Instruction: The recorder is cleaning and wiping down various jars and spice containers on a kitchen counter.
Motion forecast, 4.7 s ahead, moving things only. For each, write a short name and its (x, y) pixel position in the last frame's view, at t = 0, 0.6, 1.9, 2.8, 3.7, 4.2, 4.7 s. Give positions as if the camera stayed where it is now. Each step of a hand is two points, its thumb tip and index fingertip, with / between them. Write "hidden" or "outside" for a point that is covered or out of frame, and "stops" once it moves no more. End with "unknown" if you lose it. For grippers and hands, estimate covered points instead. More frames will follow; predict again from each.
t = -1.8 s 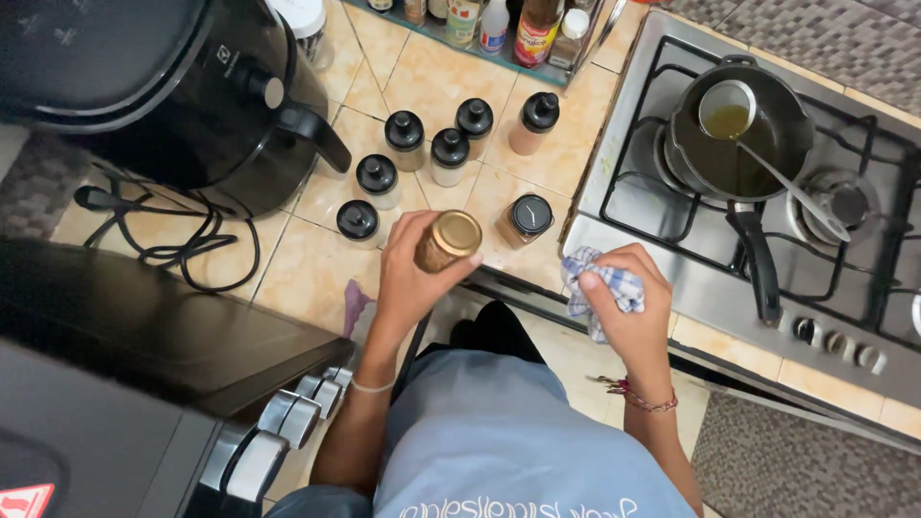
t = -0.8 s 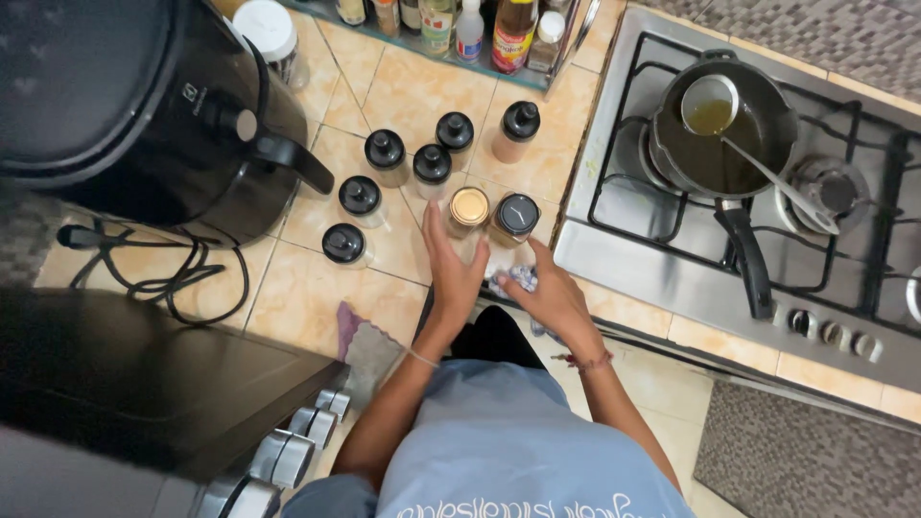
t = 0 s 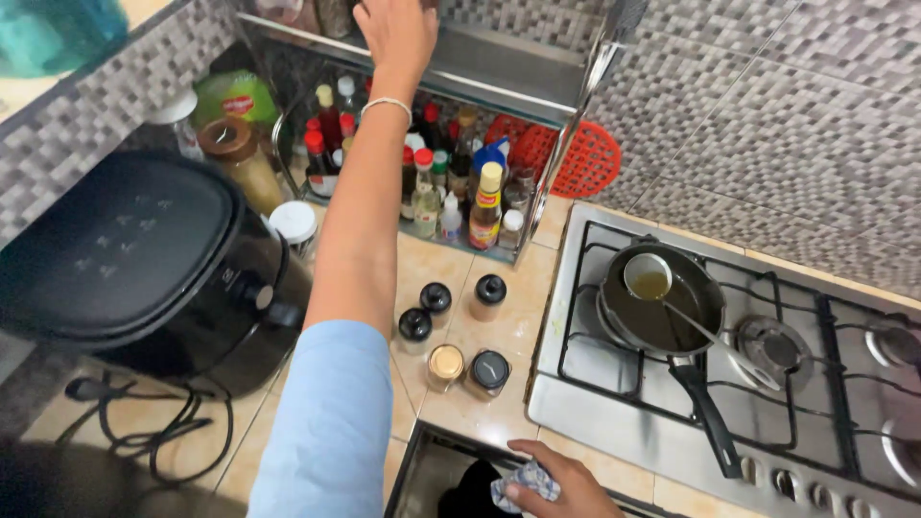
blue and white checked cloth: (525, 486) (539, 460) (458, 501) outside (489, 484) (467, 480) (442, 504)
glass jar of dark spice with black lid: hidden outside (391, 506) outside (404, 500) (393, 490) outside
right hand: (512, 491)/(509, 446) (525, 461)/(524, 421) (438, 507)/(463, 485) outside (462, 492)/(477, 471) (454, 474)/(465, 454) (445, 432)/(423, 431)

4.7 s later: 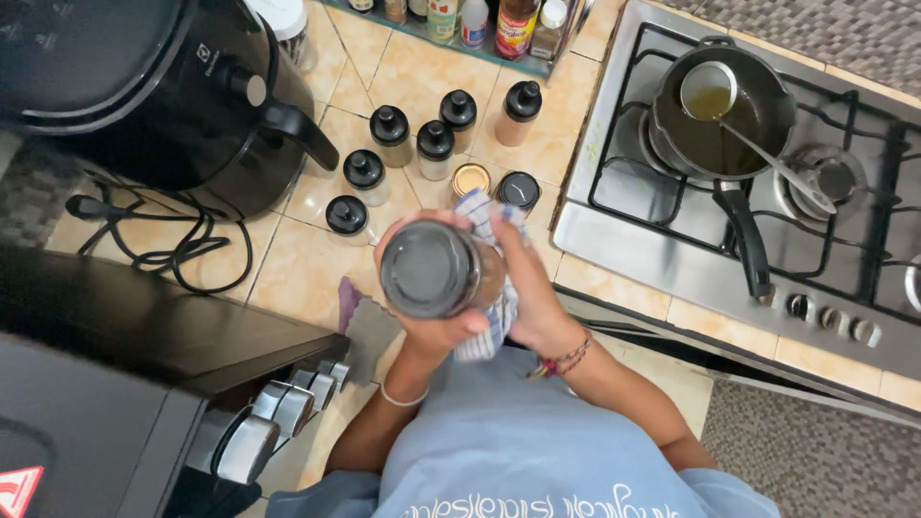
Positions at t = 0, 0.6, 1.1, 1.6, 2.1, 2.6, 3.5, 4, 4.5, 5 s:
blue and white checked cloth: (492, 288) (547, 290) (536, 252) (584, 265) (590, 285) (574, 278) (570, 232) (579, 208) (577, 205) (638, 142)
glass jar of dark spice with black lid: (443, 269) (428, 254) (469, 250) (527, 232) (530, 209) (534, 202) stops
clear plastic jar with white lid: hidden hidden hidden hidden hidden hidden hidden outside outside (554, 98)
left hand: (495, 320)/(415, 220) (464, 270)/(412, 225) (497, 266)/(457, 223) (546, 251)/(519, 201) (552, 225)/(514, 179) (495, 229)/(457, 192) outside outside outside (495, 116)/(533, 57)
right hand: (497, 221)/(471, 223) (547, 264)/(534, 260) (519, 231)/(522, 209) (566, 244)/(570, 226) (575, 277)/(581, 238) (559, 274)/(562, 237) (558, 236)/(554, 205) (569, 209)/(567, 192) (570, 197)/(570, 188) (613, 143)/(649, 124)

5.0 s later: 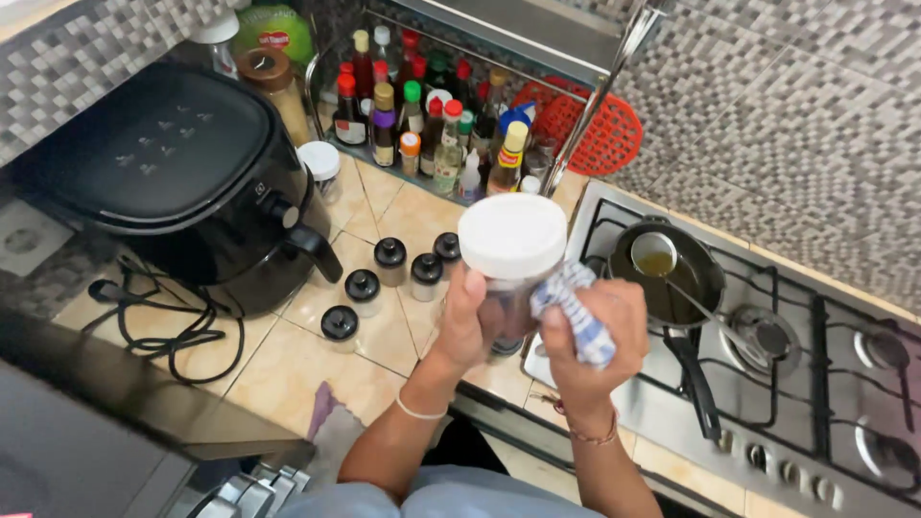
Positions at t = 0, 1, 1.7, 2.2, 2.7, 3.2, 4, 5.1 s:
blue and white checked cloth: (573, 309) (492, 381) (499, 378) (505, 376) (483, 416) (508, 426) (455, 439) (459, 408)
clear plastic jar with white lid: (511, 266) (448, 337) (442, 337) (442, 350) (445, 367) (435, 394) (436, 379) (393, 337)
left hand: (461, 276)/(499, 233) (413, 356)/(437, 314) (393, 345)/(454, 319) (403, 375)/(428, 325) (384, 372)/(434, 345) (388, 429)/(414, 339) (395, 424)/(426, 354) (351, 392)/(389, 323)
right hand: (553, 308)/(581, 297) (470, 377)/(494, 363) (477, 384)/(495, 372) (482, 382)/(505, 371) (468, 416)/(490, 396) (492, 427)/(503, 402) (445, 444)/(463, 420) (441, 396)/(454, 377)

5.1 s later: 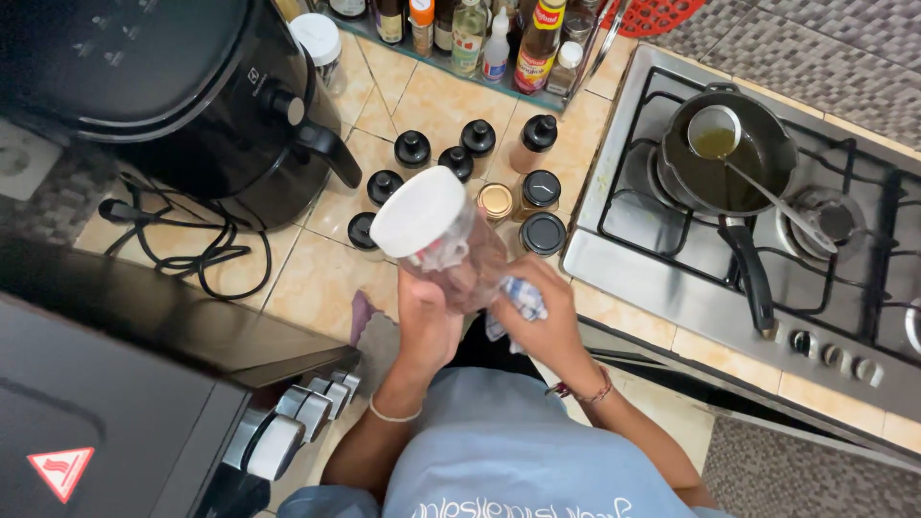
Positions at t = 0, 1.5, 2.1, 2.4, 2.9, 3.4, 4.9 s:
blue and white checked cloth: (515, 307) (597, 339) (576, 254) (591, 213) (619, 204) (614, 195) (504, 279)
clear plastic jar with white lid: (439, 237) (453, 222) (435, 207) stops
clear pepper grinder: hidden hidden hidden hidden outside outside (444, 210)
left hand: (411, 292)/(436, 221) (465, 244)/(431, 199) (449, 243)/(435, 213) (503, 92)/(489, 96) outside outside (419, 212)/(454, 191)
right hand: (496, 295)/(509, 276) (581, 337)/(584, 323) (563, 258)/(565, 244) (575, 217)/(574, 208) (608, 202)/(605, 196) (606, 184)/(601, 181) (491, 285)/(498, 262)

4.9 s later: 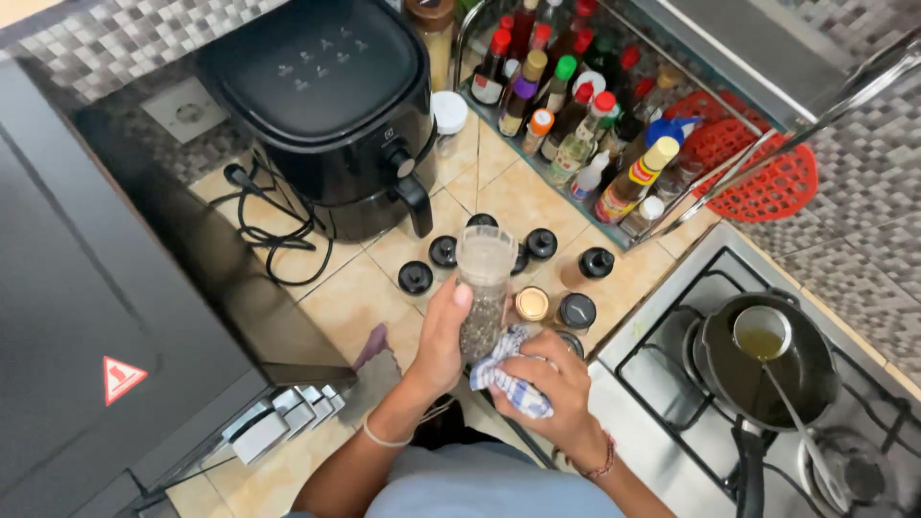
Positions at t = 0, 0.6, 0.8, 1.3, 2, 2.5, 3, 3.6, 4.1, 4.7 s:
blue and white checked cloth: (511, 374) (569, 316) (530, 355) (570, 352) (572, 348) (550, 357) (554, 370) (531, 388) (579, 378) (638, 363)
clear pepper grinder: (484, 288) (527, 283) (502, 291) (538, 307) (520, 301) (513, 288) (508, 292) (504, 374) (383, 262) (355, 256)
left hand: (461, 282)/(500, 274) (515, 303)/(516, 264) (475, 319)/(509, 263) (510, 320)/(541, 291) (490, 289)/(536, 285) (497, 291)/(524, 270) (486, 303)/(528, 285) (518, 397)/(493, 313) (423, 274)/(372, 255) (379, 254)/(348, 249)
right hand: (497, 373)/(511, 357) (538, 321)/(567, 305) (513, 365)/(531, 347) (550, 361)/(575, 340) (546, 361)/(564, 342) (531, 369)/(546, 351) (533, 374)/(552, 356) (525, 373)/(524, 322) (600, 316)/(563, 316) (685, 306)/(646, 298)

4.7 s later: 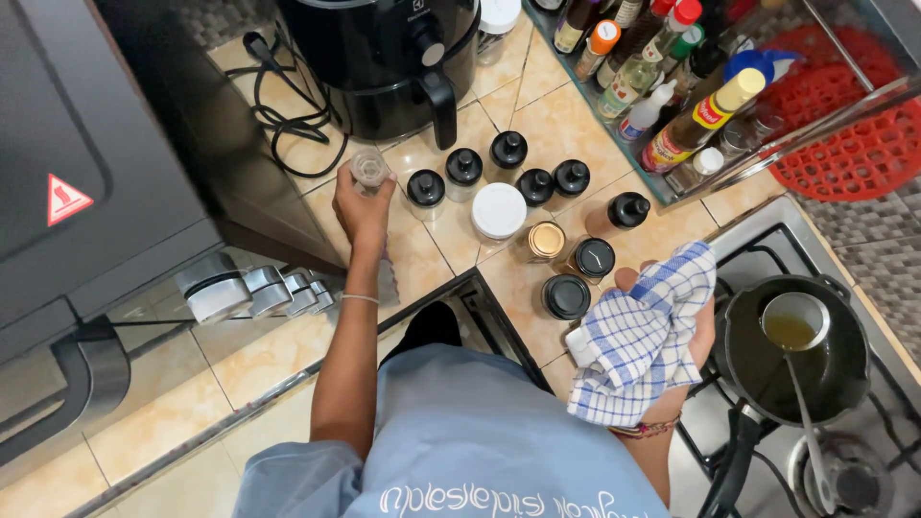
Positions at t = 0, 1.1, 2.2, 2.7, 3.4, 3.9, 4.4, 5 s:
blue and white checked cloth: (640, 338) (616, 306) (630, 290) (637, 261) (621, 378) (629, 319) (625, 340) (581, 359)
gold-lidded glass jar with green label: hidden hidden outside (562, 246) (562, 294) (547, 276) (549, 289) (530, 293)
left hand: (393, 175)/(362, 163) outside outside (538, 225)/(555, 169) (511, 322)/(567, 217) (524, 286)/(553, 220) (528, 331)/(527, 226) (499, 303)/(515, 218)
right hand: (711, 287)/(668, 269) (647, 292)/(630, 269) (679, 261)/(651, 243) (589, 267)/(634, 258) (570, 374)/(610, 356) (596, 328)/(624, 306) (598, 344)/(619, 314) (548, 368)/(583, 339)

